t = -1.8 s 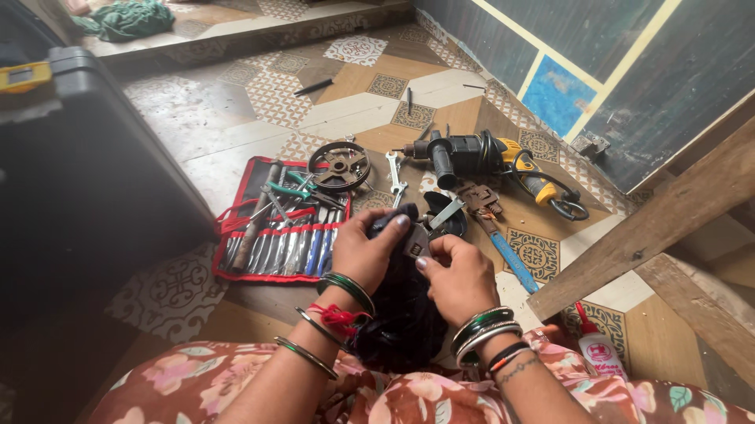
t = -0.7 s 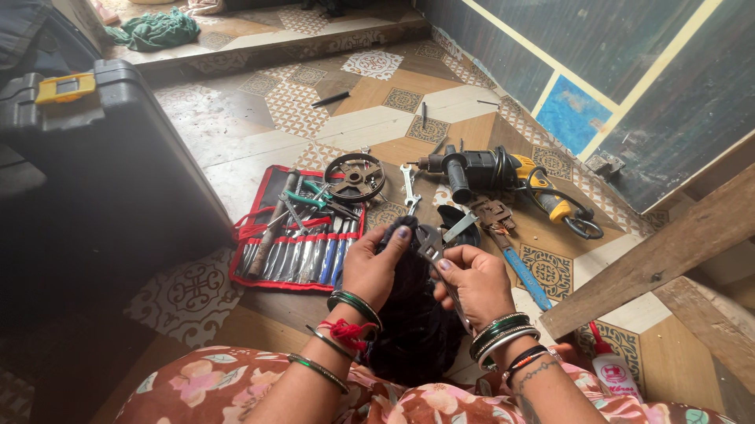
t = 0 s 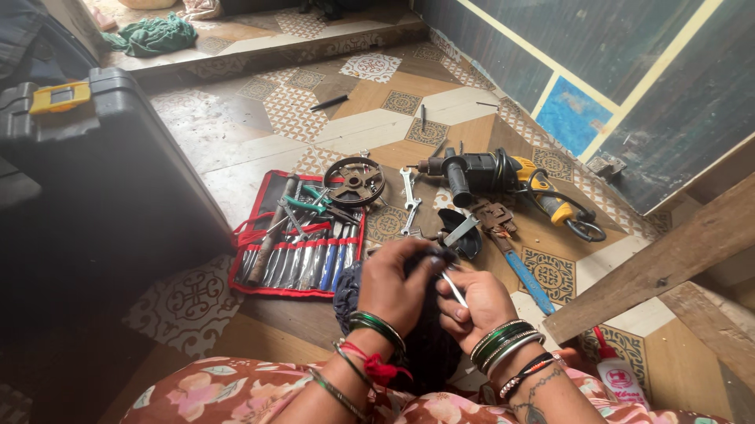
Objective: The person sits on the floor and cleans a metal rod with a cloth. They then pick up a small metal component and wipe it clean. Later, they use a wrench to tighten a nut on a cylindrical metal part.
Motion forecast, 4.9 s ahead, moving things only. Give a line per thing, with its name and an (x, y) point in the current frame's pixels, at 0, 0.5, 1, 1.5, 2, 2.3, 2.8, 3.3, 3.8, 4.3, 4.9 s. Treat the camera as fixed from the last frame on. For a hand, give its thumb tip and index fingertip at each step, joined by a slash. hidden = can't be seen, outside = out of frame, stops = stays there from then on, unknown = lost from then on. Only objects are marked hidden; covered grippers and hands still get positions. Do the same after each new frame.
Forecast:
silver adjustable wrench: (451, 285) (447, 275) (448, 274) (444, 268) (429, 268) (412, 285) (427, 293) (456, 261) (465, 247) (451, 251) (466, 263)
dark navy cloth: (415, 336) (421, 330) (420, 330) (417, 321) (411, 322) (425, 324) (431, 331) (425, 330) (433, 328) (438, 325) (428, 323)
left hand: (432, 259)/(427, 245) (424, 241)/(414, 230) (408, 230)/(398, 219) (417, 240)/(407, 228) (402, 237)/(409, 245) (409, 241)/(419, 248) (423, 244)/(432, 264) (454, 266)/(444, 271) (449, 273)/(437, 257) (448, 273)/(441, 249) (439, 251)/(432, 264)
right hand: (448, 274)/(449, 281) (450, 266)/(453, 275) (451, 263)/(435, 265) (445, 260)/(443, 268) (429, 260)/(416, 254) (444, 249)/(436, 244) (448, 245)/(444, 241) (472, 239)/(465, 239) (493, 226)/(481, 229) (464, 238)/(461, 230) (501, 247)/(511, 235)

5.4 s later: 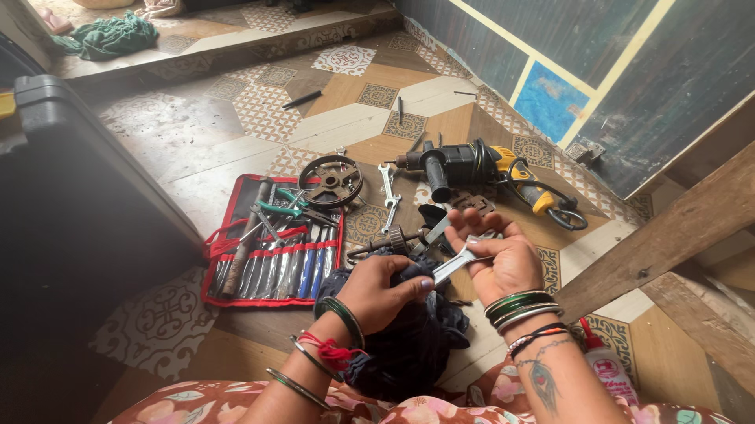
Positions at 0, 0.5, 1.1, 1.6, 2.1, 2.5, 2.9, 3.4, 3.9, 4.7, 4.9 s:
silver adjustable wrench: (451, 267) (436, 289) (412, 247) (458, 286) (447, 296) (444, 292) (461, 263) (472, 256) (478, 263) (441, 255) (445, 256)
dark navy cloth: (403, 337) (407, 345) (405, 321) (410, 342) (410, 340) (410, 338) (408, 353) (414, 353) (415, 346) (403, 328) (406, 329)
left hand: (433, 286)/(421, 285) (443, 273)/(442, 290) (369, 223)/(367, 234) (436, 259)/(424, 250) (437, 271)/(434, 259) (427, 253)/(421, 242) (460, 292)/(459, 282) (461, 303)/(459, 288) (458, 297)/(449, 280) (409, 258)/(392, 240) (412, 265)/(397, 246)
right hand: (475, 241)/(487, 219) (447, 247)/(457, 226) (441, 239)/(443, 222) (464, 237)/(445, 249) (447, 238)/(436, 245) (442, 241)/(430, 252) (465, 236)/(454, 241) (478, 227)/(467, 235) (499, 230)/(491, 233) (468, 230)/(484, 228) (470, 227)/(485, 226)

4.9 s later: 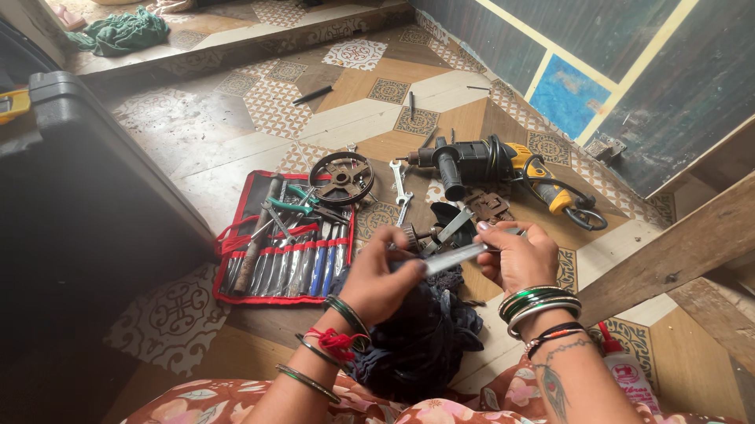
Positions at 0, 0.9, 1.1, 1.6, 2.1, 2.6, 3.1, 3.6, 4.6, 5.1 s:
silver adjustable wrench: (454, 257) (442, 262) (442, 264) (431, 260) (439, 250) (394, 263) (437, 253) (403, 264) (416, 238) (401, 257)
left hand: (420, 266)/(404, 245) (385, 240)/(396, 236) (389, 242)/(405, 239) (399, 247)/(405, 248) (399, 252)/(399, 257) (357, 237)/(360, 242) (396, 258)/(394, 259) (368, 236)/(369, 241) (362, 217)/(355, 217) (391, 245)/(390, 232)
right hand: (481, 227)/(496, 226) (467, 274)/(456, 273) (466, 276)/(454, 275) (455, 275)/(447, 271) (477, 243)/(495, 220) (438, 292)/(430, 281) (488, 238)/(491, 228) (430, 298)/(434, 293) (429, 266)/(420, 257) (416, 286)/(403, 264)

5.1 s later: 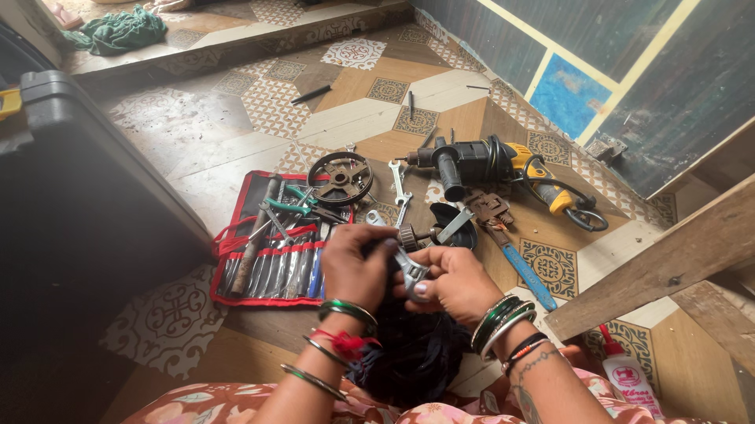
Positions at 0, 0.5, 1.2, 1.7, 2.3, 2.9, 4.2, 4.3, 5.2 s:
silver adjustable wrench: (400, 256) (404, 231) (414, 222) (435, 214) (409, 224) (437, 246) (414, 254) (416, 253) (412, 243)
left hand: (390, 243)/(389, 231) (412, 252)/(403, 243) (422, 259)/(418, 247) (427, 253)/(424, 245) (393, 230)/(398, 228) (425, 260)/(415, 260) (388, 231)/(403, 244) (388, 235)/(406, 244) (374, 231)/(393, 246)
right hand: (415, 285)/(402, 263) (424, 275)/(412, 253) (433, 262)/(426, 240) (445, 250)/(435, 234) (425, 248)/(421, 239) (444, 231)/(457, 222) (412, 258)/(431, 283) (412, 257)/(430, 281) (408, 252)/(428, 281)

